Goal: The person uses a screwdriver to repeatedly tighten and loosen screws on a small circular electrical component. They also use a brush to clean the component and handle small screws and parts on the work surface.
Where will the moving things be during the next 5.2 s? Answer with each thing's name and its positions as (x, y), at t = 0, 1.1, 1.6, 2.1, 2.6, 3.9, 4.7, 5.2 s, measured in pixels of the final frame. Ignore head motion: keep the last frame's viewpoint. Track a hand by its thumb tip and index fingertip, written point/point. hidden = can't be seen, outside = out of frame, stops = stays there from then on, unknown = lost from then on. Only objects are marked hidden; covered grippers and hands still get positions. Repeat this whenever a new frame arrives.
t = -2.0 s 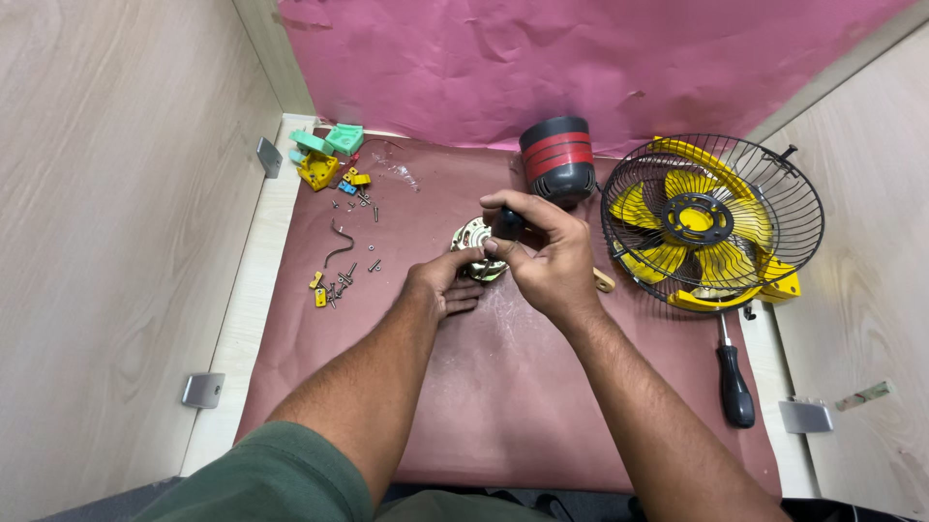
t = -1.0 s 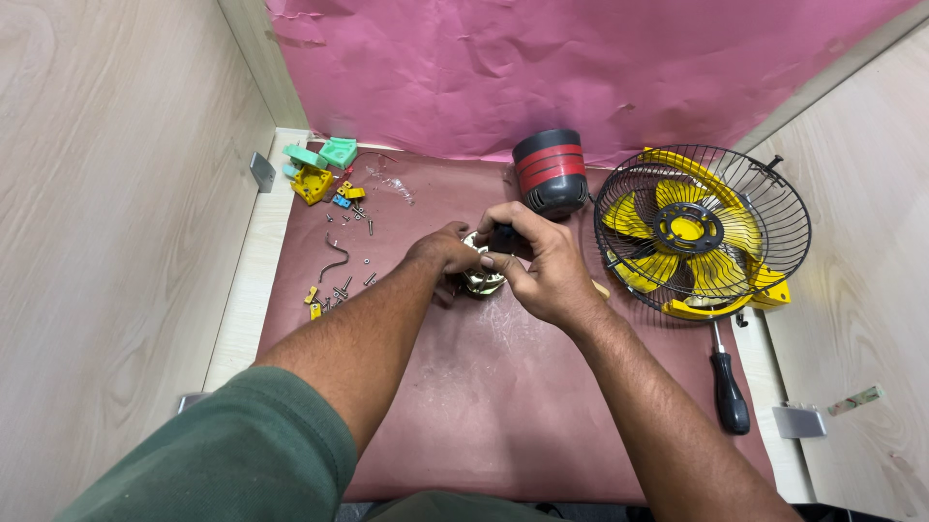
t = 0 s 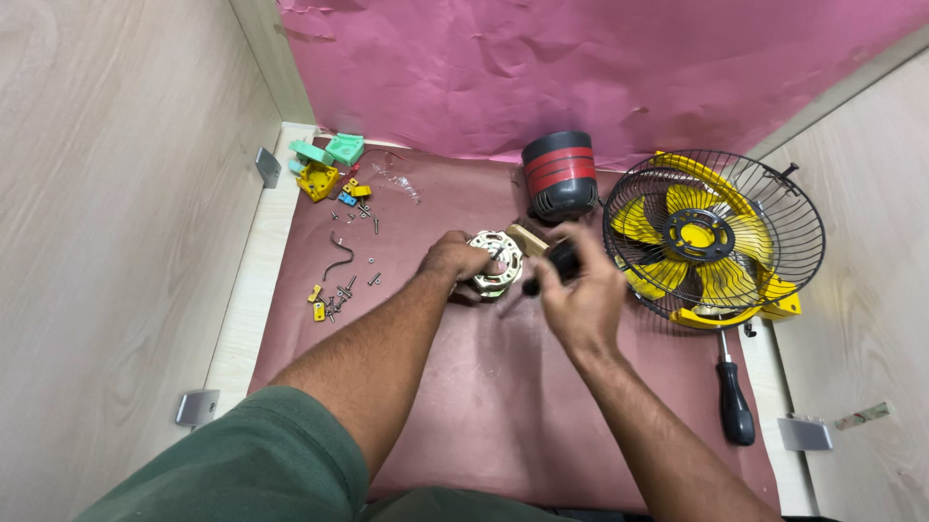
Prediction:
black-handled screwdriver: (543, 278) (540, 262) (526, 263) (534, 262) (520, 257) (530, 254) stops
right hand: (533, 259)/(553, 230) (528, 257)/(544, 223) (515, 265)/(522, 230) (522, 252)/(543, 221) (508, 271)/(508, 234) (513, 255)/(530, 203) (528, 255)/(545, 200) (524, 261)/(528, 217)

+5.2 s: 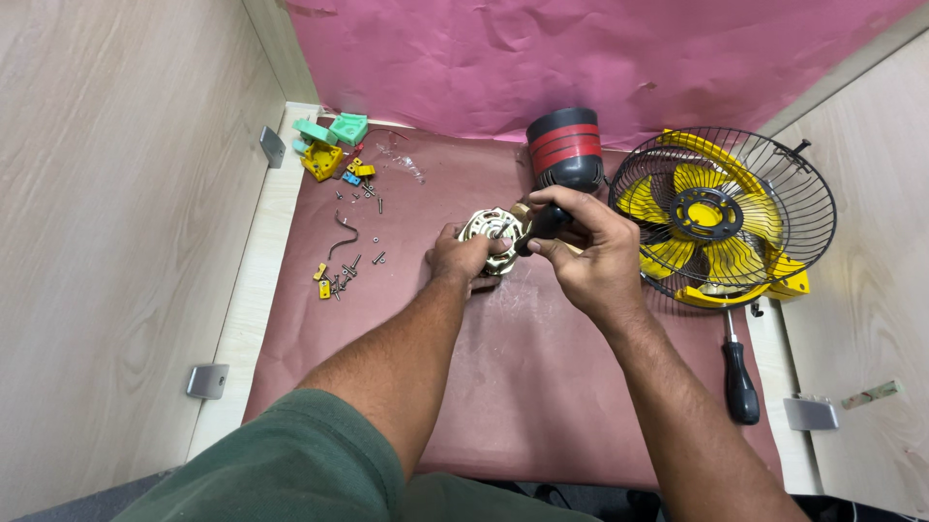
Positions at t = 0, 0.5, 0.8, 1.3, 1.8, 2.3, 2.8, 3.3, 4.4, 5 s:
black-handled screwdriver: (536, 235) (540, 236) (543, 237) (548, 238) (571, 236) (568, 300) (533, 285) (489, 308) (444, 284) (447, 279)
long metal screw: (379, 257) (379, 257) (379, 257) (379, 257) (379, 257) (379, 257) (379, 257) hidden (395, 206) (394, 202)
left hand: (506, 247)/(476, 228) (507, 247)/(477, 230) (508, 249)/(479, 230) (509, 248)/(481, 232) (510, 243)/(475, 232) (443, 281)/(438, 262) (360, 284)/(355, 272) (379, 260)/(373, 254) (391, 204)/(394, 203) (394, 202)/(394, 202)
right hand: (529, 242)/(533, 197) (531, 237)/(549, 197) (538, 254)/(535, 214) (537, 246)/(557, 203) (584, 212)/(625, 186) (608, 283)/(629, 296) (555, 311)/(579, 275) (506, 350)/(510, 309) (463, 328)/(454, 279) (461, 317)/(451, 279)

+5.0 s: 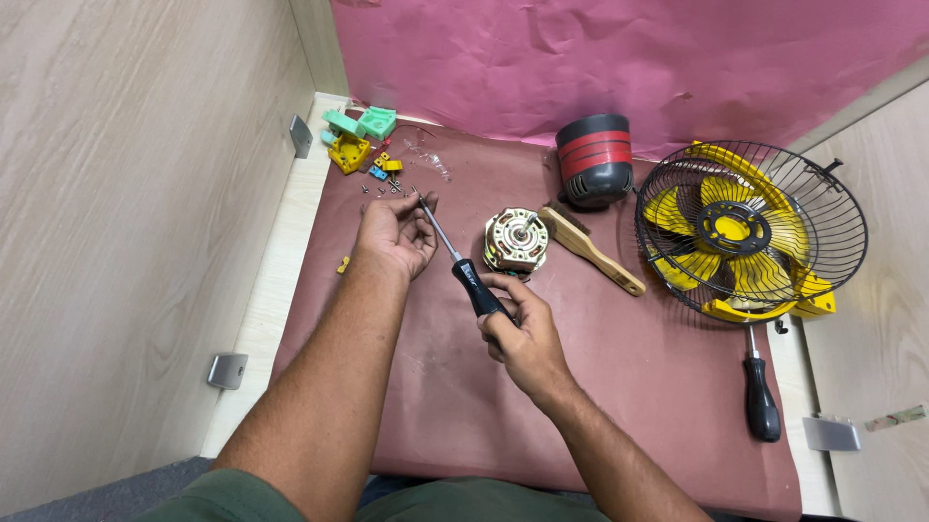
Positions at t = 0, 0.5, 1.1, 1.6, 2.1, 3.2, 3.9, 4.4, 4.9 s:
black-handled screwdriver: (470, 280) (502, 258) (552, 235) (548, 225) (539, 227) (535, 230) (539, 237) stops
long metal screw: (420, 199) (432, 196) (480, 237) hidden hidden hidden hidden hidden hidden
left hand: (415, 197)/(416, 197) (426, 194)/(429, 195) (462, 250)/(474, 253) (480, 249)/(485, 255) (479, 257)/(483, 261) (403, 249)/(396, 241) (393, 239)/(392, 230) (404, 235)/(403, 232) (466, 272)/(474, 273)
right hand: (484, 320)/(474, 279) (513, 292)/(529, 261) (567, 246)/(582, 223) (548, 223)/(561, 210) (532, 228)/(543, 216) (523, 236)/(546, 229) (531, 244)/(550, 224) stops

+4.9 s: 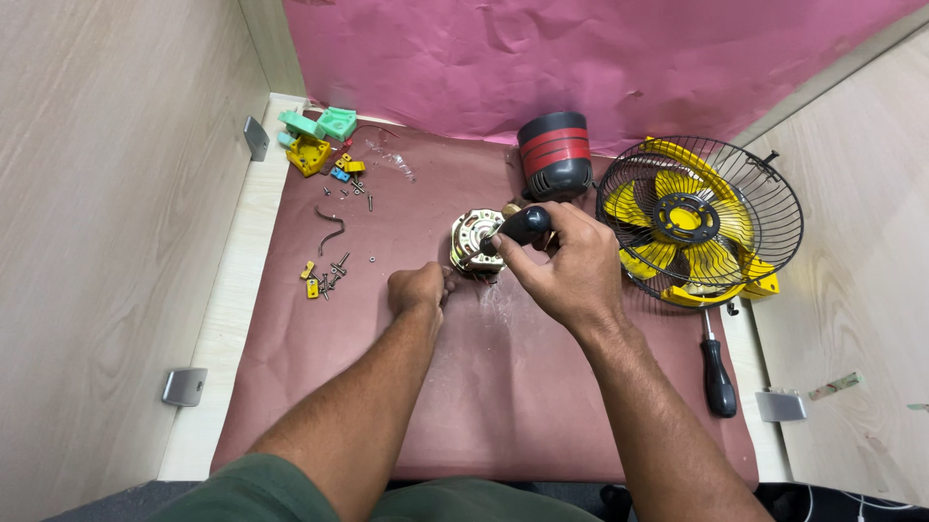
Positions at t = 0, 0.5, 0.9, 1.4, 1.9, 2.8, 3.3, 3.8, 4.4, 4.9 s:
black-handled screwdriver: (508, 233) (514, 232) (507, 228) (498, 217) (495, 223) (497, 229) (492, 231) (483, 238) (486, 234) (495, 228)
left hand: (438, 277)/(446, 277) (450, 269)/(453, 269) (452, 240)/(455, 263) (469, 236)/(457, 260) (466, 239)/(450, 269) (473, 249)/(462, 275) (469, 246)/(464, 276) (458, 251)/(462, 276) (464, 252)/(462, 276) (474, 250)/(465, 276)
right hand: (498, 239)/(516, 219) (507, 240)/(525, 218) (498, 239)/(513, 199) (495, 220)/(499, 161) (500, 225)/(502, 182) (490, 238)/(496, 191) (485, 239)/(483, 196) (455, 252)/(453, 212) (465, 248)/(461, 210) (494, 226)/(487, 192)

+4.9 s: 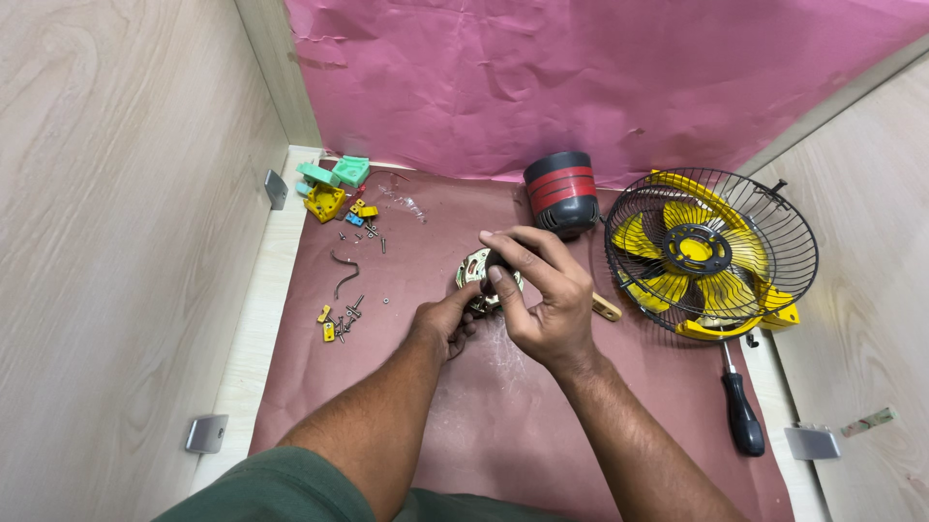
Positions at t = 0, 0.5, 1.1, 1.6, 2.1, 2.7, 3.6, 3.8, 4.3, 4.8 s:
black-handled screwdriver: (495, 270) (501, 266) (505, 265) (510, 266) (512, 273) (513, 278) (511, 273) (519, 274) (529, 274) (540, 271)
right hand: (494, 267)/(485, 236) (504, 268)/(495, 227) (507, 263)/(509, 224) (519, 267)/(517, 225) (510, 277)/(516, 233) (515, 284)/(512, 237) (497, 270)/(495, 240) (501, 273)/(506, 239) (518, 263)/(529, 227) (539, 261)/(555, 224)

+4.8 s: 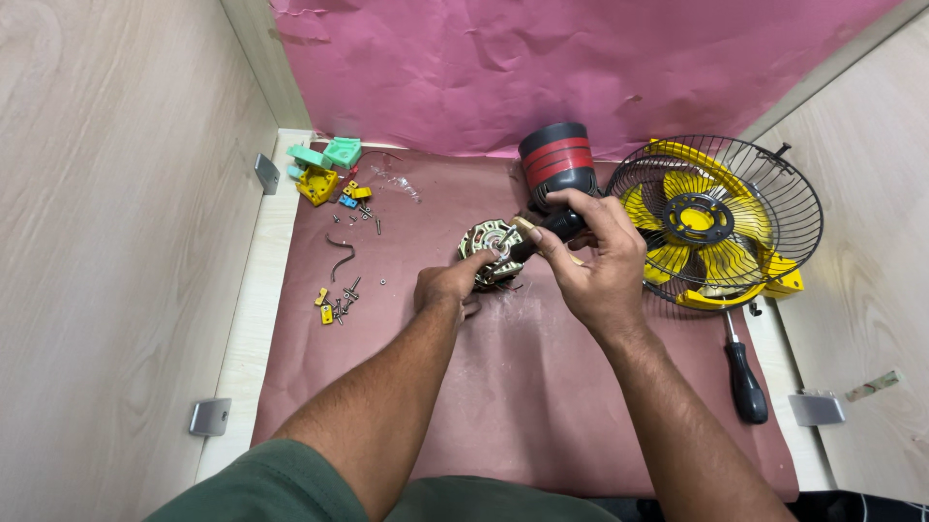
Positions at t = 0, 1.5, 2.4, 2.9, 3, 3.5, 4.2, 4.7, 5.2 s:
right hand: (535, 231)/(550, 191) (512, 262)/(518, 224) (519, 252)/(512, 199) (532, 253)/(511, 195) (528, 251)/(511, 196) (527, 249)/(514, 196) (524, 251)/(508, 200) (518, 247)/(512, 175) (514, 237)/(526, 179)

